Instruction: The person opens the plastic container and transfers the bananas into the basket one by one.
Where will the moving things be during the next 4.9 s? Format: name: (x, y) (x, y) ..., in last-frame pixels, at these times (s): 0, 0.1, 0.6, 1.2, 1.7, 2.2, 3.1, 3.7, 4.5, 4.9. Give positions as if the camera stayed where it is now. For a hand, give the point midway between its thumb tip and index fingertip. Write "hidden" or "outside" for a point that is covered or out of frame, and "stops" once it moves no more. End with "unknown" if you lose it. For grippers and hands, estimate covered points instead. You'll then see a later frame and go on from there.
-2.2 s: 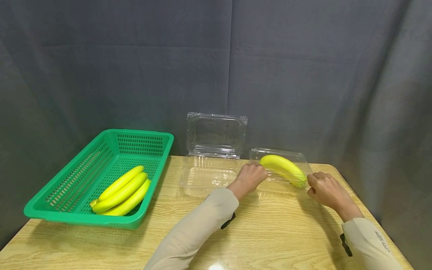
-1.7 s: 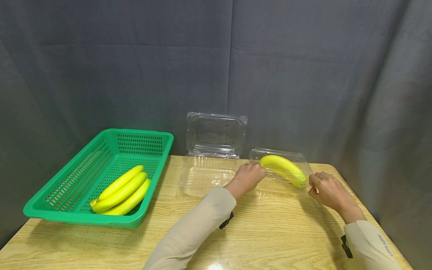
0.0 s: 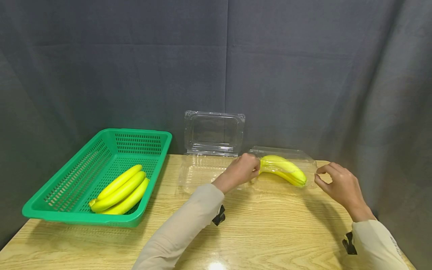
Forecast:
left hand: (254, 170) (255, 169) (258, 165) (259, 161) (259, 155) (259, 153) (257, 147) (254, 140) (250, 137) (247, 134)
right hand: (313, 173) (313, 172) (315, 169) (315, 164) (316, 160) (315, 157) (314, 150) (312, 143) (313, 139) (312, 137)

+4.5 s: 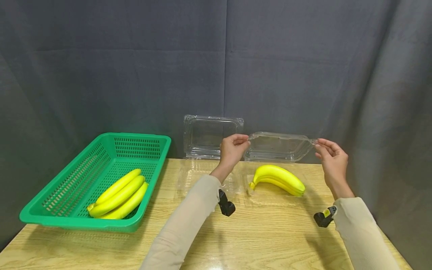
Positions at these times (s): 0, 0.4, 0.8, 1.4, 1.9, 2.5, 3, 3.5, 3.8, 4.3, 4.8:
left hand: (249, 140) (246, 138) (244, 134) (243, 132) (244, 133) (246, 133) (245, 132) (247, 133) (248, 134) (254, 140) (263, 148)
right hand: (312, 142) (310, 140) (309, 137) (310, 135) (310, 132) (307, 130) (308, 130) (315, 129) (318, 131) (322, 140) (319, 151)

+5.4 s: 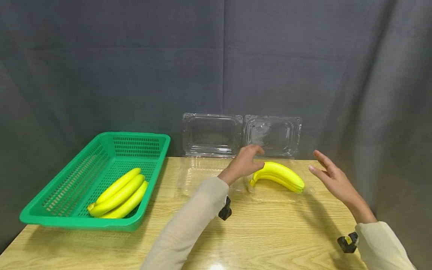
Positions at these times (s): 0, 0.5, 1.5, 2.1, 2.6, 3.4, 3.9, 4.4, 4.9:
bunch of yellow bananas: (277, 173) (277, 173) (277, 173) (278, 173) (278, 173) (280, 169) (279, 163) (277, 160) (275, 158)
left hand: (262, 157) (265, 162) (262, 167) (263, 166) (264, 166) (264, 162) (265, 157) (263, 155) (262, 153)

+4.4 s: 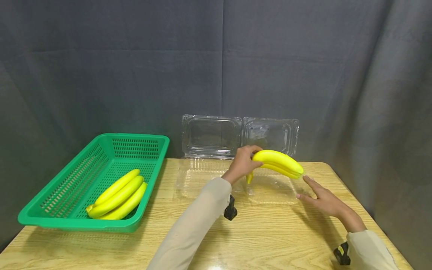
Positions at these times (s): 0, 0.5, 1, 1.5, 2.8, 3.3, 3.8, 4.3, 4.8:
bunch of yellow bananas: (275, 161) (273, 159) (271, 160) (269, 159) (259, 158) (253, 156) (244, 155) (227, 152) (211, 149)
left hand: (261, 156) (260, 154) (258, 155) (254, 153) (243, 151) (236, 150) (227, 150) (212, 147) (196, 145)

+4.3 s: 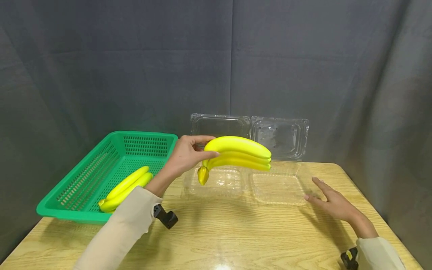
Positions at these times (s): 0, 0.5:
bunch of yellow bananas: (234, 151) (219, 148)
left hand: (219, 146) (204, 143)

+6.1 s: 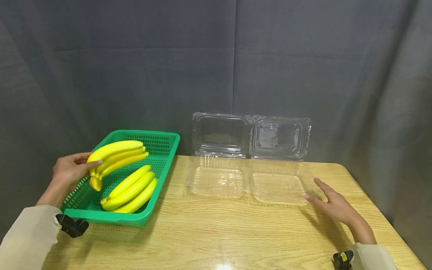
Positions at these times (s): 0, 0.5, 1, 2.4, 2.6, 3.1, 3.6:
bunch of yellow bananas: (116, 157) (121, 163) (123, 166) (125, 167) stops
left hand: (105, 157) (110, 164) (112, 166) (116, 167) stops

